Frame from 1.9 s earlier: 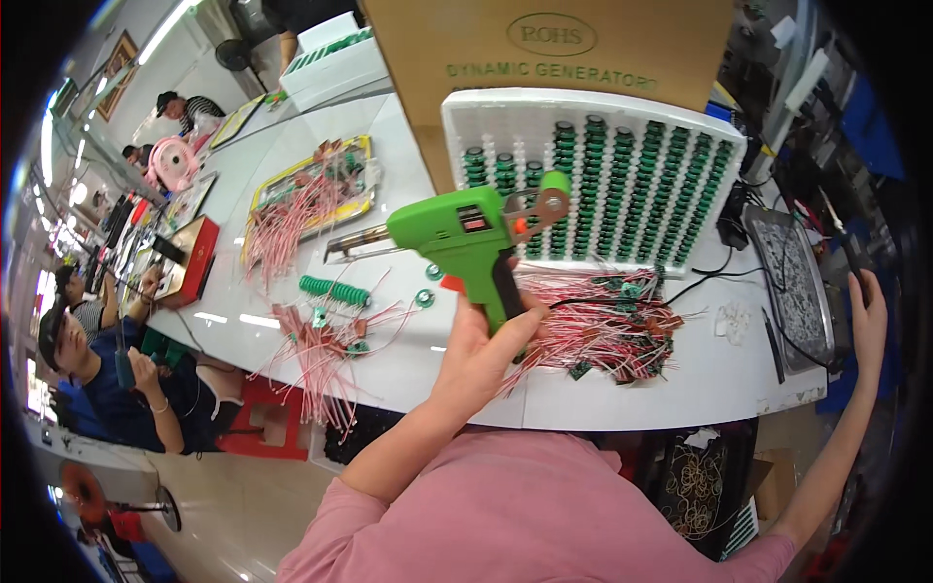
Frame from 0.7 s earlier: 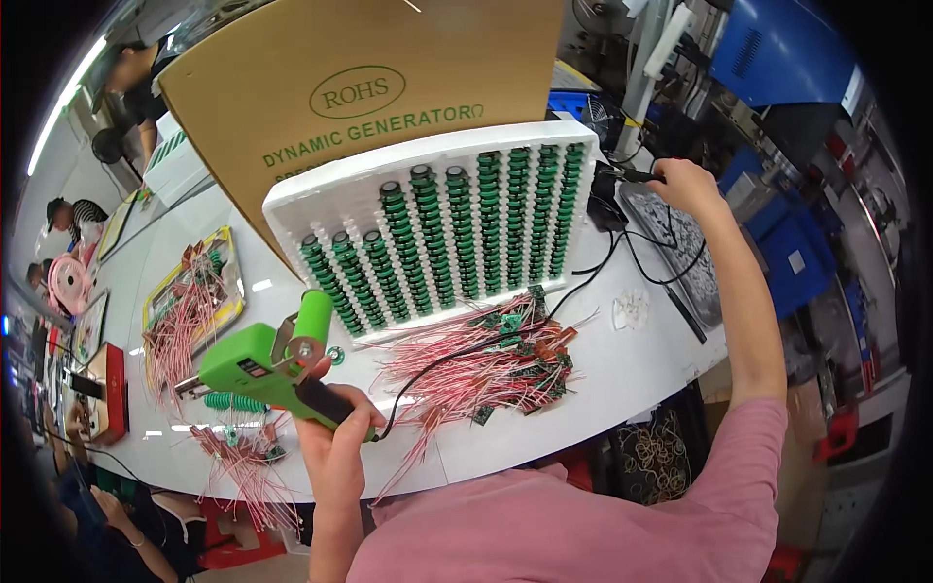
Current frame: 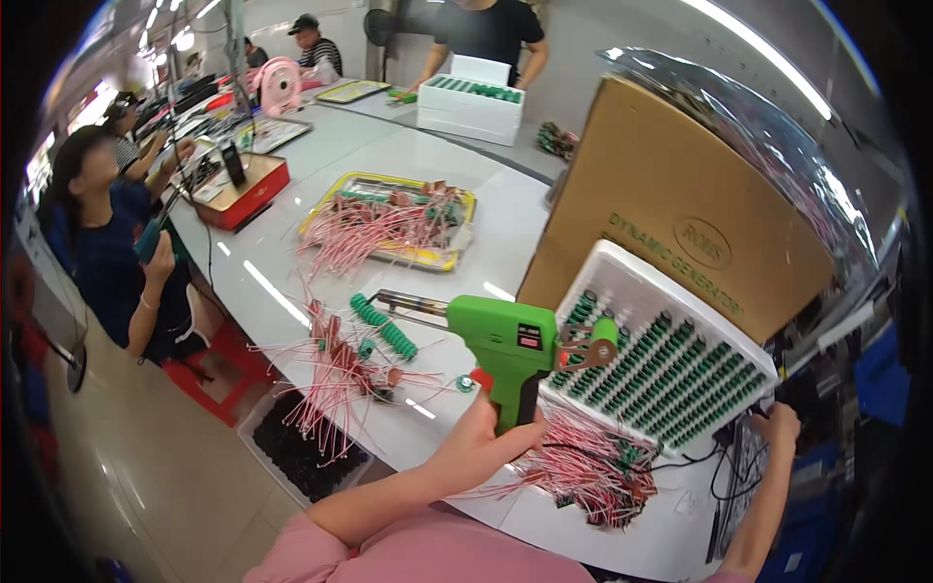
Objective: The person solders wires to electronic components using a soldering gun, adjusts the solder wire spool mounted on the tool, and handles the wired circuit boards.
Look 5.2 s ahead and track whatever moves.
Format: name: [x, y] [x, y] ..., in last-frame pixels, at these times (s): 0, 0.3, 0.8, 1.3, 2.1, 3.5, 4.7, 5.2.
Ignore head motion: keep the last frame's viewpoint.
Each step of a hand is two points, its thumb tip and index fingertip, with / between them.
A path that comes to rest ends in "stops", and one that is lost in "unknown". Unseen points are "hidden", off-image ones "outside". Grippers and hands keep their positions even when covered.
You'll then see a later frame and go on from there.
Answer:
green soldering gun: [506, 343] [502, 314] [512, 321] [518, 331] [532, 332] [532, 300] [528, 313] [525, 308]
left hand: [537, 432]/[535, 381] [543, 401]/[539, 353] [545, 422]/[543, 365] [550, 430]/[554, 379] [556, 435]/[563, 388] [562, 394]/[548, 345] [556, 402]/[542, 362] [553, 403]/[540, 362]
right hand: [762, 417]/[774, 411] [710, 464]/[712, 424] [663, 397]/[643, 325] [660, 407]/[649, 337] [658, 414]/[665, 359] [610, 437]/[595, 384] [610, 422]/[597, 360] [609, 418]/[594, 359]

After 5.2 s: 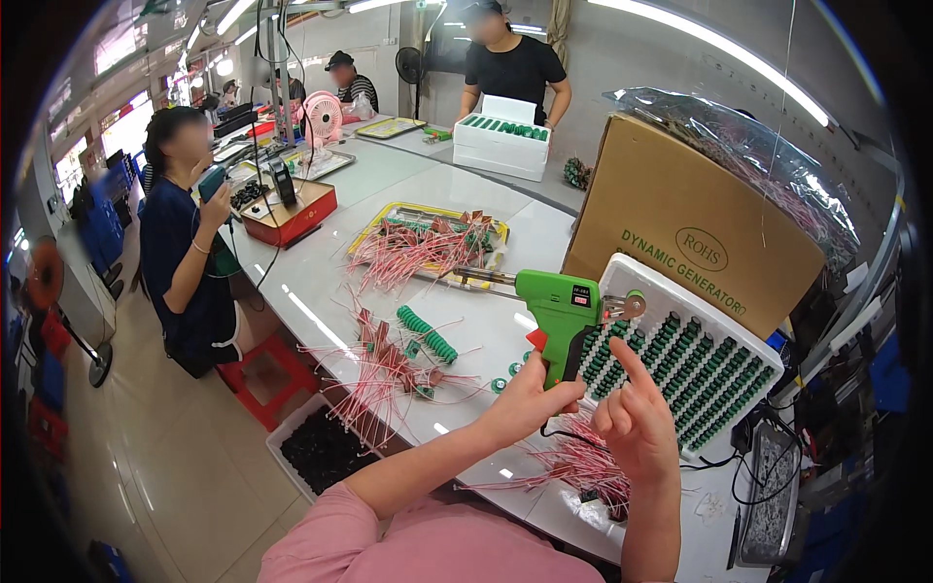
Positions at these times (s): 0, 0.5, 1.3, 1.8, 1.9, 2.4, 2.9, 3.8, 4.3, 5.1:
green soldering gun: [560, 306] [564, 310] [574, 332] [585, 367] [580, 361] [578, 365] [550, 334] [546, 338] [536, 334] [488, 372]
black power cord with plug: [739, 459] [739, 459] [739, 459] [739, 459] [739, 459] [739, 459] [739, 459] [739, 459] [741, 467] [734, 496]
black power socket block: hidden hidden hidden hidden hidden hidden [764, 400] [758, 413] [792, 413] [780, 440]
left hand: [581, 386]/[571, 355] [584, 390]/[574, 362] [581, 410]/[574, 387] [576, 438]/[579, 397] [573, 432]/[575, 394] [586, 434]/[579, 397] [575, 406]/[568, 365] [569, 417]/[555, 366] [562, 419]/[550, 368] [518, 465]/[505, 403]
right hand: [628, 391]/[616, 348] [631, 396]/[621, 360] [646, 416]/[633, 388] [634, 450]/[623, 431] [623, 449]/[622, 428] [624, 475]/[632, 449] [705, 476]/[708, 464] [737, 431]/[751, 439] [772, 437]/[785, 444] [756, 476]/[756, 454]

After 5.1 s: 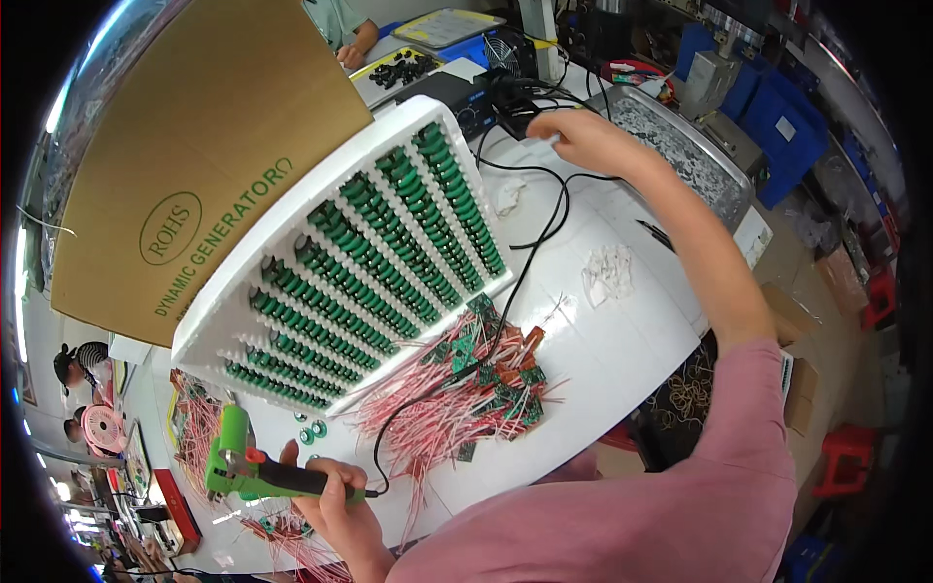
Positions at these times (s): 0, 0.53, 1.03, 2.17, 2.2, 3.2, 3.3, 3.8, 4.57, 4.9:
green soldering gun: [242, 469] [220, 461] [216, 460] [298, 348] [294, 351] [220, 367] [220, 369] [206, 379] stops
black power cord with plug: [569, 182] [546, 215] [546, 184] [496, 190] stops
black power socket block: [516, 108] [477, 96] stops
left hand: [334, 475]/[290, 445] [305, 465]/[263, 433] [300, 460]/[260, 431] [358, 384]/[342, 366] [355, 384]/[340, 365] [292, 411]/[285, 357] [293, 417]/[285, 358] [292, 423]/[281, 361] [286, 420]/[273, 372] [284, 409]/[268, 374]
right hand: [563, 143]/[535, 133] [544, 200]/[536, 194] [487, 127]/[488, 126] [428, 256]/[419, 241] [400, 283]/[390, 265] [238, 347]/[227, 313] [232, 350]/[215, 314] [220, 356]/[202, 322] [212, 341]/[199, 316] [211, 324]/[195, 309]

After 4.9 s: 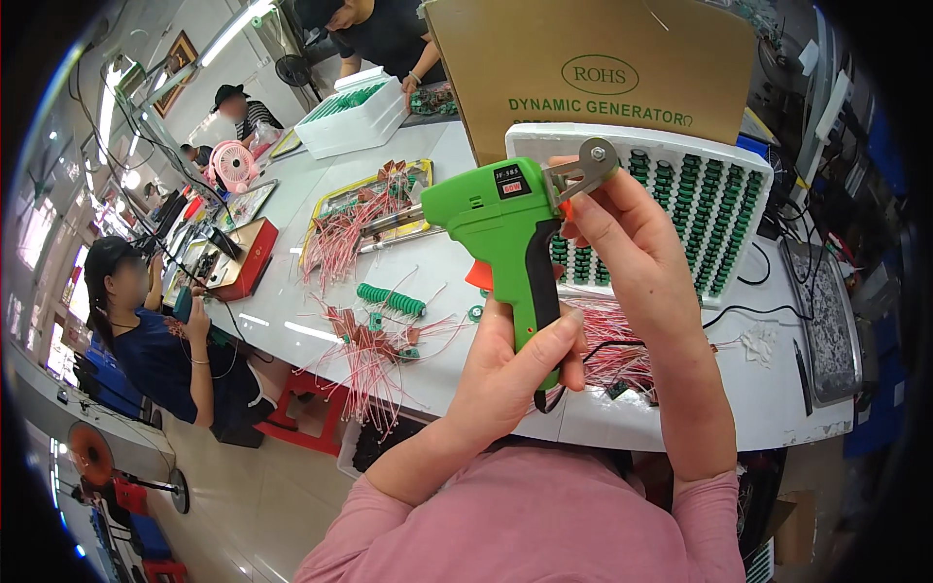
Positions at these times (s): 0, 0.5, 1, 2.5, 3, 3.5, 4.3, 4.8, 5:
green soldering gun: [496, 217] [508, 215] [510, 224] [531, 262] [530, 271] [592, 293] [592, 289] [582, 289] [576, 289]
left hand: [568, 321]/[554, 277] [584, 314]/[559, 267] [574, 323]/[551, 275] [576, 352]/[569, 305] [586, 356]/[575, 304] [611, 359]/[607, 333] [613, 360]/[599, 325] [604, 363]/[591, 328] [602, 364]/[587, 332]
right hand: [584, 194]/[559, 165] [595, 182]/[564, 171] [625, 218]/[630, 152] [604, 318]/[628, 246] [598, 345]/[627, 276] [654, 344]/[681, 291] [661, 317]/[671, 274] [652, 320]/[662, 272] [646, 326]/[659, 274]

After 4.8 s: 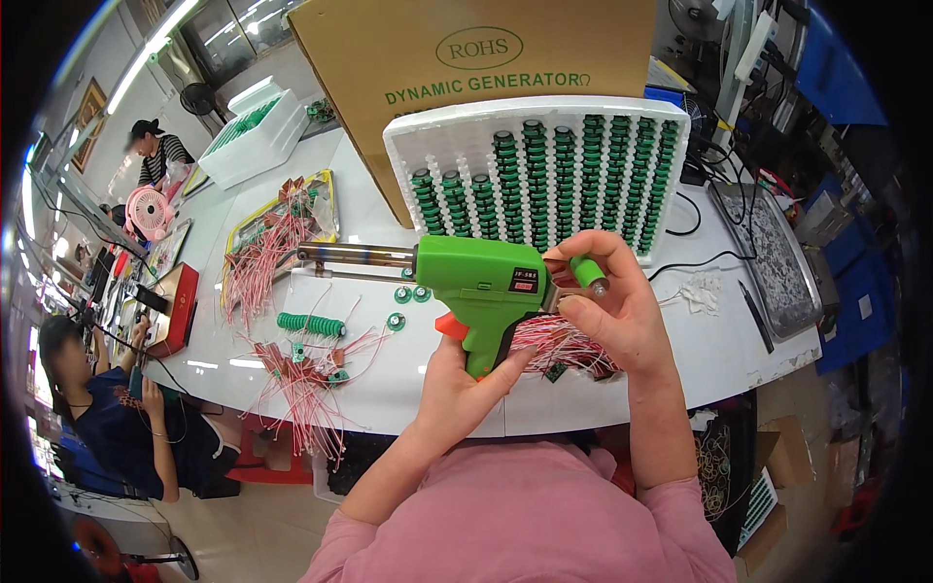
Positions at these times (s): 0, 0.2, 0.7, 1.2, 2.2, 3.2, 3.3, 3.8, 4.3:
green soldering gun: [483, 284] [477, 286] [469, 281] [448, 271] [419, 260] [607, 306] [676, 326] [729, 341] [637, 245]
left hand: [526, 355]/[505, 321] [524, 357]/[501, 325] [519, 358]/[500, 323] [499, 353]/[486, 326] [472, 350]/[473, 334] [586, 406]/[580, 366] [575, 424]/[586, 368] unknown
right hand: [565, 305]/[568, 250] [559, 313]/[564, 253] [572, 301]/[567, 250] [556, 273]/[544, 230] [479, 285]/[491, 218] [574, 370]/[565, 335] [615, 372]/[602, 342] [652, 398]/[674, 249] [603, 318]/[568, 212]

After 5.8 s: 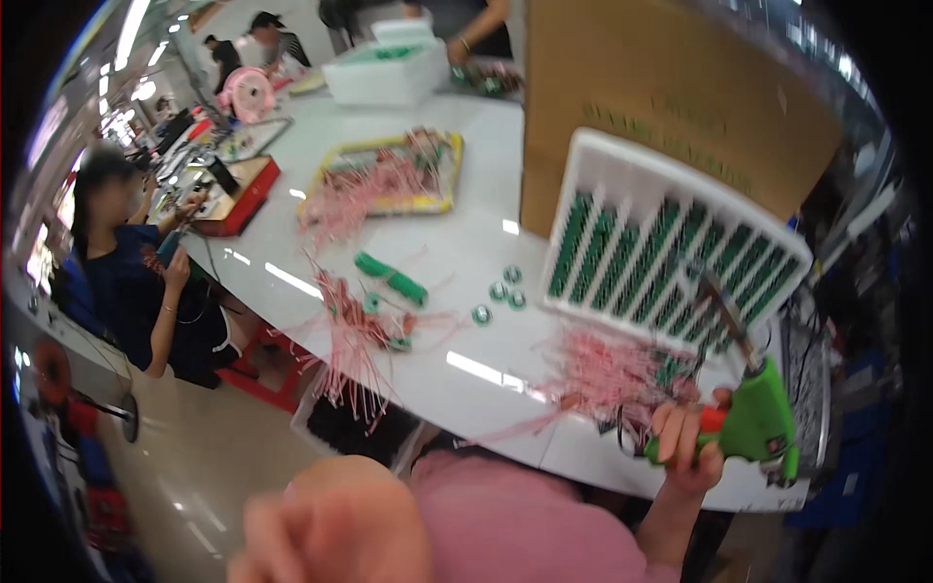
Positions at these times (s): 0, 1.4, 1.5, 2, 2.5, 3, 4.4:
green soldering gun: [755, 420] [796, 528] [779, 498] [784, 486] [803, 481] [766, 445] [738, 445]
small green circuit board with red and white wires: hidden hidden hidden [703, 365] [663, 341] [622, 373] [656, 409]
left hand: outside [585, 395]/[626, 374] [587, 397]/[624, 367] [699, 372]/[710, 361] [651, 373]/[659, 353] [619, 392]/[623, 358] [634, 405]/[660, 390]
right hand: [713, 452]/[711, 385] [763, 530]/[781, 494] [748, 496]/[766, 464] [754, 487]/[769, 448] [752, 468]/[772, 422] [694, 448]/[734, 409] [670, 426]/[696, 396]

